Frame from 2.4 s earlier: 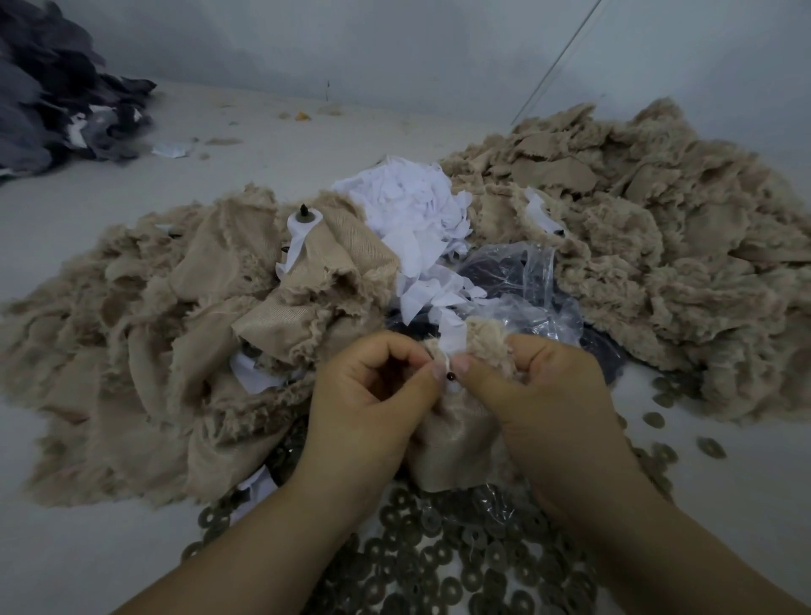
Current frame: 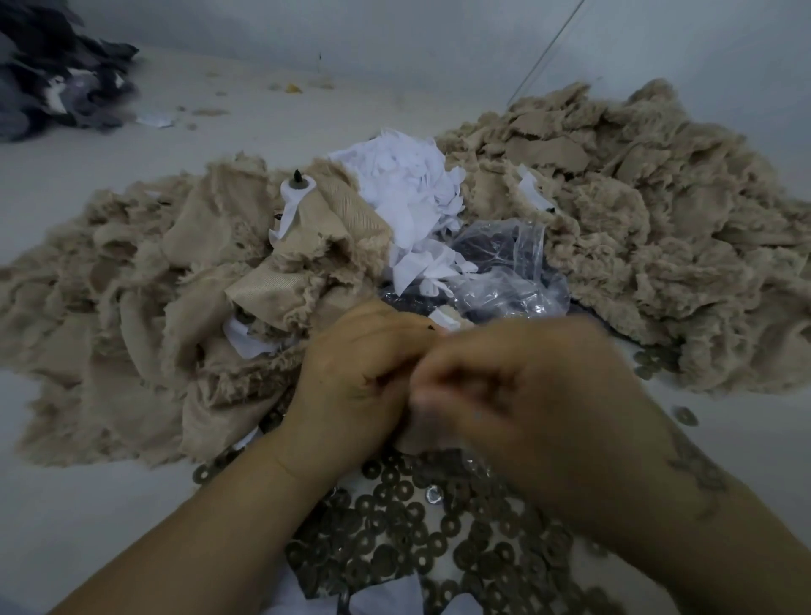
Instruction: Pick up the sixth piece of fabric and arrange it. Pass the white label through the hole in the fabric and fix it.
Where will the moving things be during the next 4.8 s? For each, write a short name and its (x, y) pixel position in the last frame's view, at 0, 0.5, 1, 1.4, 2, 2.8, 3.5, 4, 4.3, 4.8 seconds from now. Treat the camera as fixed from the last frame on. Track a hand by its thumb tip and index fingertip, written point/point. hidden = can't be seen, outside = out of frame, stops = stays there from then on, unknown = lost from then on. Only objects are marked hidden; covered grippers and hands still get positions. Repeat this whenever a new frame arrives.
beige plush fabric piece: (428, 412) (449, 406) (440, 400) (453, 401) (445, 407) (365, 201) (346, 220) (326, 244) (363, 241) (331, 236)
white fabric label: (445, 320) hidden hidden hidden hidden (328, 142) (349, 219) (331, 243) (393, 250) (339, 249)
small olive plastic washer: hidden (434, 331) (427, 335) (433, 334) (430, 343) (376, 263) (342, 211) (325, 239) (392, 249) (330, 245)
left hand: (432, 336)/(439, 329) (443, 345)/(423, 344) (436, 335)/(423, 306) (437, 330)/(432, 315) (432, 333)/(417, 341) (366, 223)/(347, 176) (336, 311)/(343, 310) (345, 295)/(350, 290) (400, 323)/(419, 323) (340, 302)/(350, 303)
right hand: (403, 397)/(398, 402) (449, 326)/(439, 310) (446, 332)/(428, 304) (442, 331)/(433, 303) (439, 336)/(430, 335) (458, 310)/(449, 299) (536, 307)/(542, 295) (582, 310)/(579, 283) (577, 306)/(573, 271) (579, 283)/(578, 300)

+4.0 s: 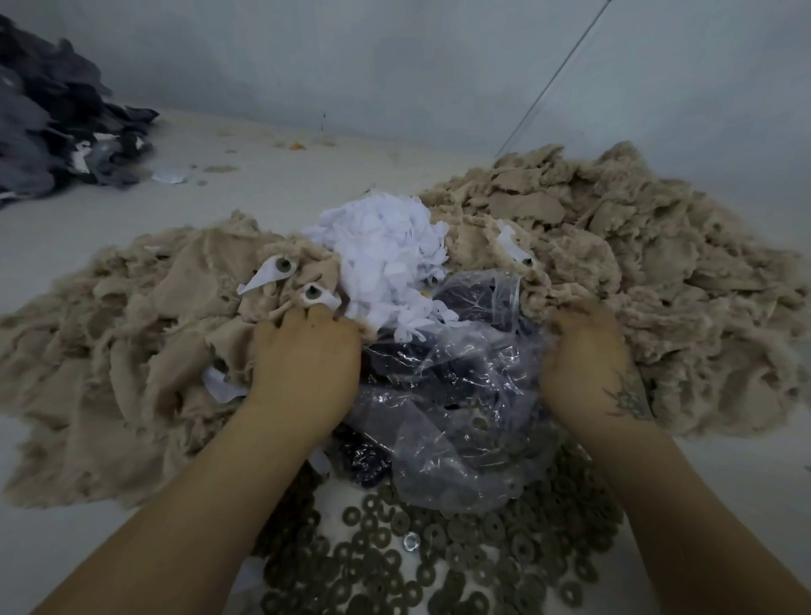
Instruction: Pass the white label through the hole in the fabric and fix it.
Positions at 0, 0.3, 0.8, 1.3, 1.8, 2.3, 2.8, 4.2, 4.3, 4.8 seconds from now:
beige plush fabric piece: (310, 302) (339, 303) (314, 295) (321, 309) stops
white fabric label: (319, 297) (373, 304) (325, 303) (360, 305) stops
beige plush fabric piece: hidden hidden (567, 312) (564, 309) (542, 315) (491, 336) (445, 357) (443, 390) (447, 398) (415, 414)
small olive plastic washer: (313, 293) (372, 303) (317, 299) (357, 303) stops
left hand: (331, 344)/(337, 338) (381, 371)/(398, 371) (325, 351)/(336, 351) (360, 408)/(383, 402) (426, 381)/(443, 349) (423, 328)/(443, 341) (401, 324)/(411, 324) (435, 347)/(412, 365) (433, 360)/(420, 376) (402, 341)/(392, 377)
right hand: (557, 356)/(555, 329) (553, 351)/(549, 317) (552, 330)/(552, 346) (550, 332)/(551, 322) (514, 319)/(512, 303) (483, 363)/(472, 346) (490, 311)/(495, 356) (459, 325)/(420, 339) (438, 338)/(408, 349) (443, 358)/(410, 352)

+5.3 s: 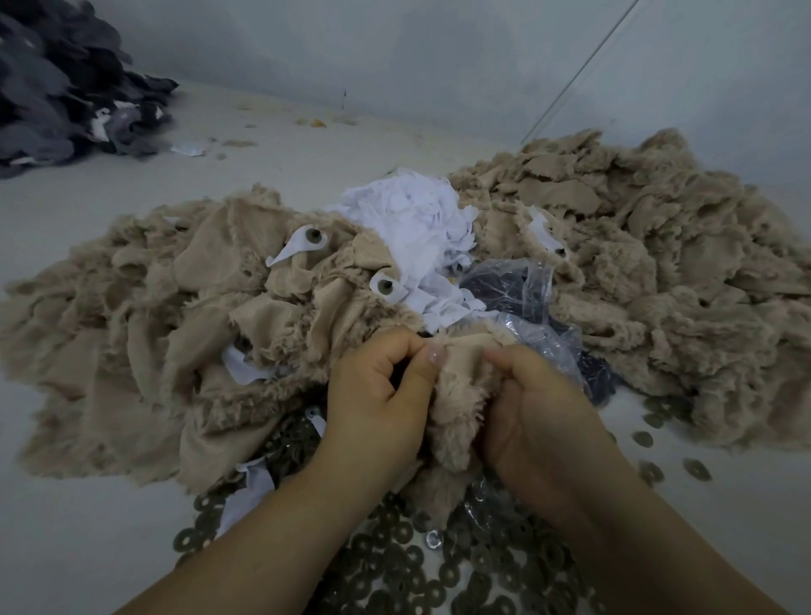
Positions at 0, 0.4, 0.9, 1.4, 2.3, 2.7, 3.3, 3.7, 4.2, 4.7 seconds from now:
left hand: (435, 342)/(434, 381) (422, 333)/(420, 379) (425, 333)/(422, 381) (456, 356)/(443, 382) (444, 342)/(442, 371) (435, 345)/(436, 372) (438, 343)/(443, 369) (439, 341)/(442, 371) (440, 341)/(442, 367) (450, 350)/(445, 369)
right hand: (474, 346)/(430, 352) (456, 376)/(433, 358) (451, 382)/(430, 365) (454, 359)/(420, 361) (574, 327)/(551, 313) (552, 366)/(529, 353) (522, 363)/(518, 352) (554, 341)/(534, 327) (467, 371)/(451, 352) (457, 361)/(448, 342)

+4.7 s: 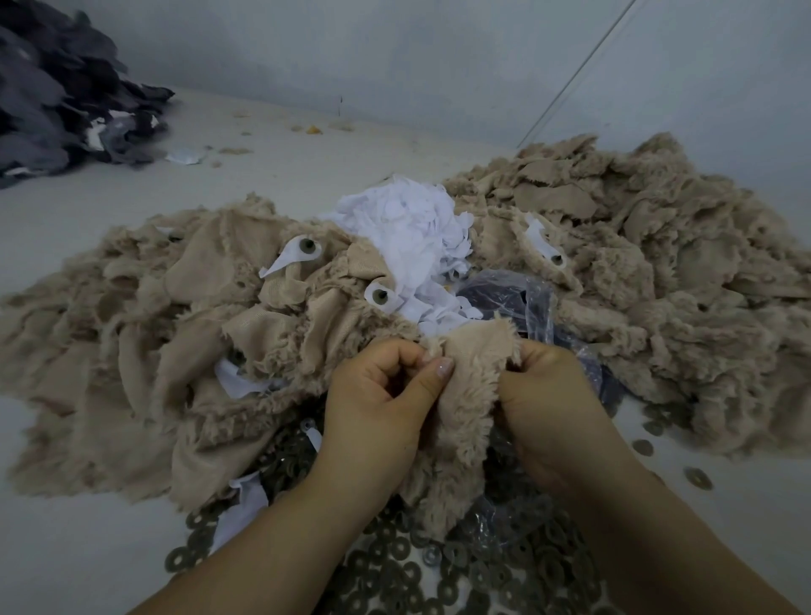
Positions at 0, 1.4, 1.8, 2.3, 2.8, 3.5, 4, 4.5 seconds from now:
beige plush fabric piece: (461, 416) (457, 426) (478, 424) (476, 440) (487, 447) (482, 457) stops
left hand: (446, 361)/(442, 380) (430, 361)/(421, 374) (459, 381)/(474, 356) (451, 391)/(475, 378) (460, 404)/(488, 395) (465, 400)/(481, 382) (466, 396)/(462, 384) (458, 389)/(475, 368)
right hand: (454, 371)/(444, 352) (446, 366)/(440, 360) (463, 364)/(453, 354) (588, 425)/(614, 431) (594, 408)/(620, 415) (487, 359)/(488, 397) (471, 367)/(488, 407) (477, 372)/(491, 417)

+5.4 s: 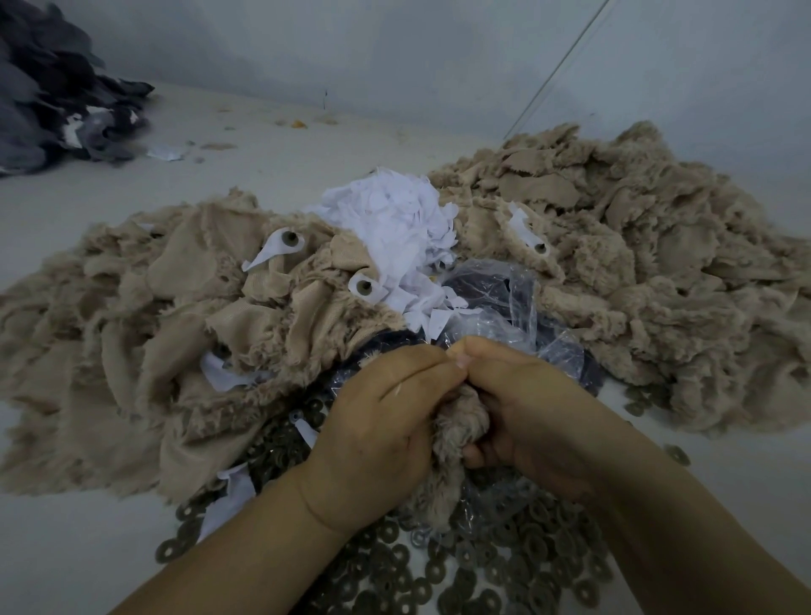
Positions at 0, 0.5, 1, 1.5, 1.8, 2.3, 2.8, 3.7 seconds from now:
beige plush fabric piece: (454, 437) (460, 426) (462, 412) (462, 415) (457, 420) (456, 420) (453, 406) (435, 416)
small olive plastic washer: hidden hidden hidden hidden hidden hidden (453, 367) (415, 403)
black plastic toy eye: hidden hidden (454, 360) hidden hidden hidden (453, 367) (415, 403)
left hand: (428, 372)/(447, 349) (438, 363)/(456, 350) (439, 360)/(444, 350) (437, 362)/(441, 345) (441, 368)/(440, 349) (438, 364)/(441, 351) (405, 345)/(411, 353) (404, 339)/(420, 355)
right hand: (442, 352)/(434, 375) (467, 323)/(481, 388) (467, 331)/(427, 342) (452, 343)/(415, 344) (447, 353)/(417, 347) (450, 352)/(414, 348) (459, 339)/(428, 342) (425, 372)/(412, 354)

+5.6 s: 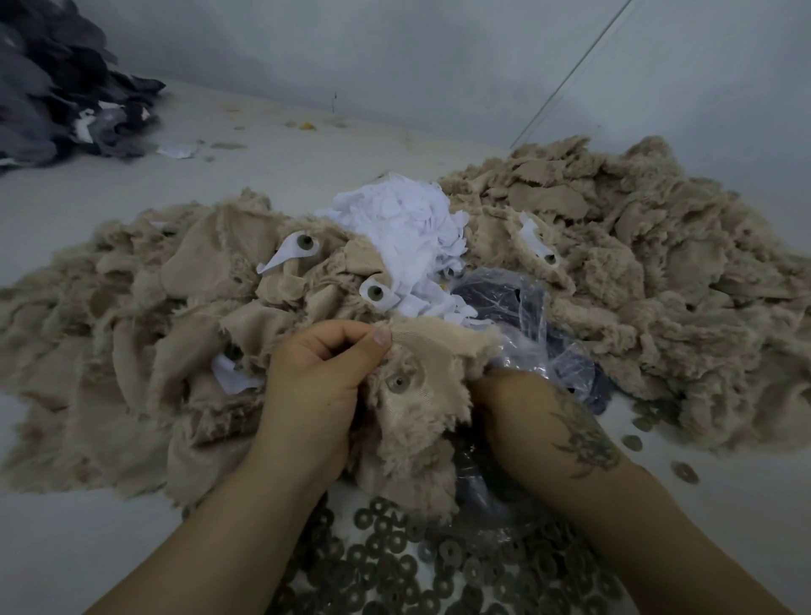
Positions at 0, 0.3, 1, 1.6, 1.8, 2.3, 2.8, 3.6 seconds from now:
beige plush fabric piece: (418, 412) (424, 418) (433, 426) (441, 435) (444, 436) (434, 423) (423, 437) (447, 429)
small olive plastic washer: (399, 382) (408, 386) (422, 397) (431, 411) (434, 414) (423, 394) hidden hidden
black plastic toy eye: (399, 382) (408, 386) (422, 397) (431, 411) (434, 414) (423, 394) hidden hidden
left hand: (389, 333)/(394, 349) (396, 338)/(402, 353) (411, 344)/(419, 362) (446, 364)/(445, 368) (445, 364)/(447, 367) (418, 347)/(427, 350) (419, 345)/(427, 353) (429, 350)/(437, 356)

